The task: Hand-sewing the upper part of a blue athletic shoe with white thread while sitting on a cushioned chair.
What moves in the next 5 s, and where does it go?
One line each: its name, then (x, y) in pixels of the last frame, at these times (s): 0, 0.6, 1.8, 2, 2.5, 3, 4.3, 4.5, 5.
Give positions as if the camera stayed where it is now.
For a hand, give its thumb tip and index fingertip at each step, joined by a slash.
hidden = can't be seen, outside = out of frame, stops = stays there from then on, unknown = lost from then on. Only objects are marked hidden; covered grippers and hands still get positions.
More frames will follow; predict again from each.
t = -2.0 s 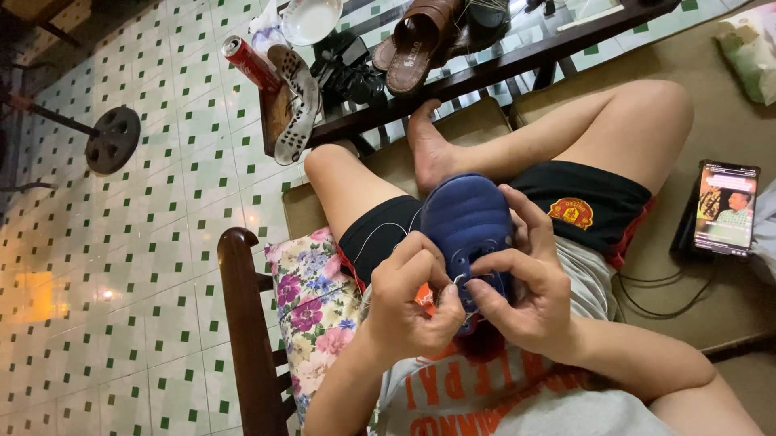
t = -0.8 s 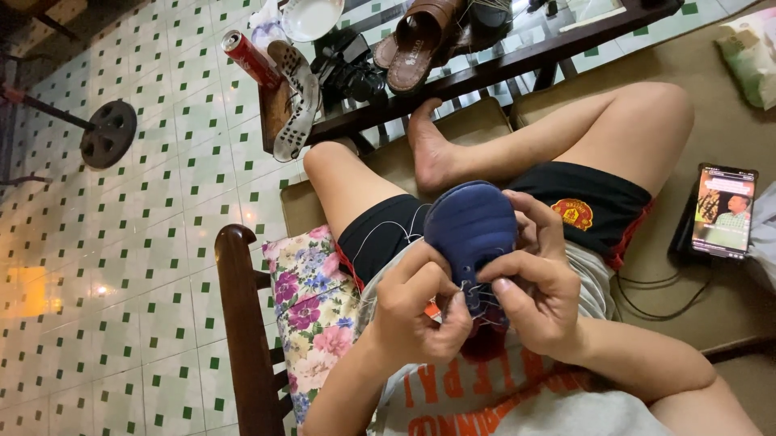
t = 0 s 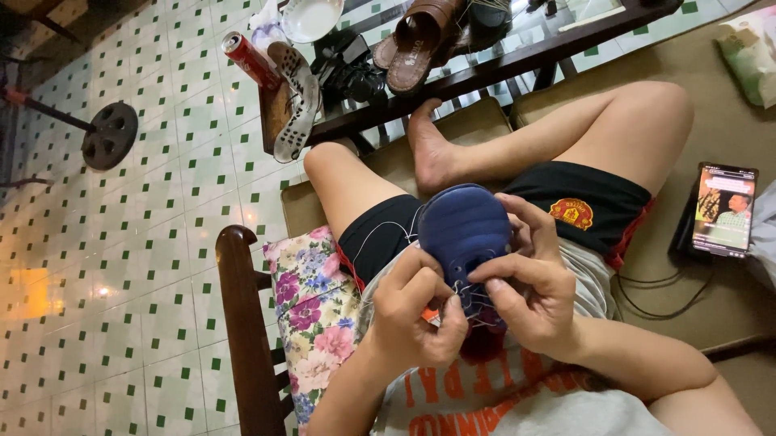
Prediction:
blue athletic shoe: (470, 264) (472, 263) (469, 260) (469, 260) (466, 261) (460, 259) (453, 258) stops
white thread: (464, 294) (462, 294) (456, 287) (456, 284) (450, 283) (447, 284) (441, 289) stops
left hand: (448, 295)/(440, 302) (447, 296)/(438, 300) (438, 281)/(428, 288) (440, 279)/(428, 288) (438, 275)/(438, 270) (410, 290)/(424, 293) (429, 293)/(431, 285) (446, 323)/(427, 275) (411, 308)/(398, 271)
right hand: (493, 280)/(474, 282) (496, 277)/(474, 280) (476, 275)/(467, 266) (476, 276)/(467, 267) (473, 271)/(465, 264) (470, 264)/(464, 257) (466, 261)/(461, 249) (467, 257)/(463, 241) (472, 252)/(468, 234)

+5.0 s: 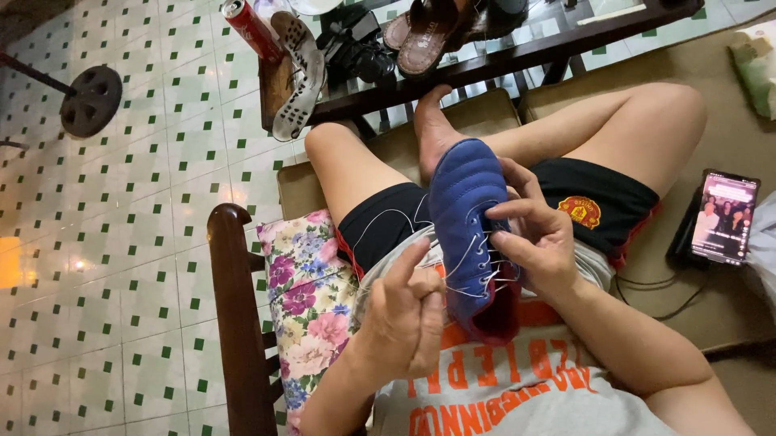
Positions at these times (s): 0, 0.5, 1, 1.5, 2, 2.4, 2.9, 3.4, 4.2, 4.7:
left hand: (432, 291)/(424, 251) (445, 286)/(445, 277) (466, 277)/(464, 277) (433, 281)/(428, 281) (439, 280)/(440, 280) (439, 271)/(437, 279) (443, 265)/(436, 276) (445, 265)/(441, 275) (443, 261)/(436, 275) (447, 268)/(448, 271)
right hand: (496, 237)/(493, 218) (496, 243)/(496, 229) (496, 242)/(496, 232) (473, 273)/(473, 236) (468, 273)/(477, 231) (464, 273)/(473, 228) (463, 274)/(472, 228) (463, 274)/(473, 230) (462, 274)/(471, 228) (475, 270)/(480, 249)

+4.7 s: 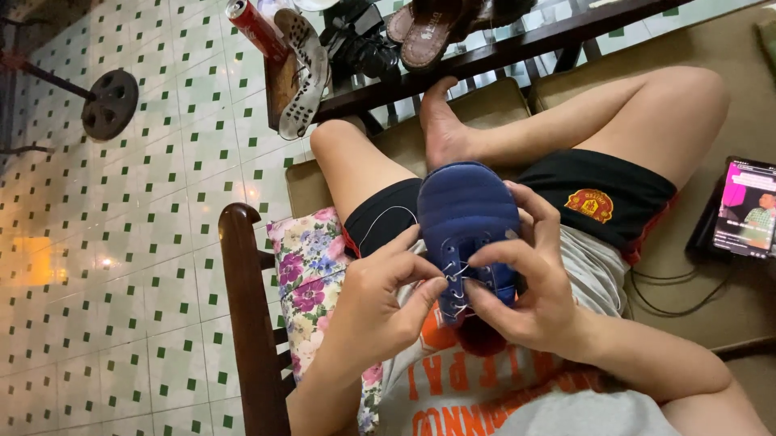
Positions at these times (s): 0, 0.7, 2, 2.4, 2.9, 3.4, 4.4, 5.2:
white thread: (455, 276) (452, 280) (464, 281) (462, 278) (464, 282) (461, 279) (471, 279) (467, 285)
left hand: (439, 282)/(440, 286) (441, 290)/(441, 290) (450, 286)/(449, 285) (449, 284)/(448, 283) (445, 285)/(442, 286) (447, 286)/(444, 287) (449, 284)/(446, 285) (457, 296)/(438, 288)
right hand: (468, 284)/(472, 264) (464, 290)/(458, 272) (491, 280)/(473, 279) (473, 280)/(468, 271) (495, 281)/(470, 272) (470, 284)/(464, 278) (498, 289)/(490, 282) (490, 299)/(473, 280)

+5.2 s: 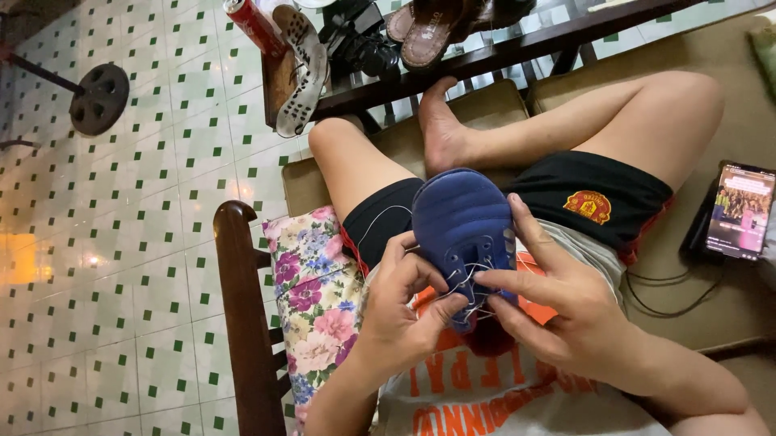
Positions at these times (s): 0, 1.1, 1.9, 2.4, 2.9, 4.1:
blue athletic shoe: (468, 256) (469, 257) (462, 247) (441, 256) (457, 258) (451, 260)
white thread: (473, 285) (494, 278) (504, 279) (490, 278) (477, 277) hidden
left hand: (463, 296)/(444, 288) (469, 299)/(447, 288) (450, 272)/(458, 212) (435, 298)/(463, 205) (442, 306)/(477, 226) (435, 315)/(470, 228)
right hand: (496, 299)/(479, 280) (576, 268)/(561, 275) (709, 280)/(708, 287) unknown

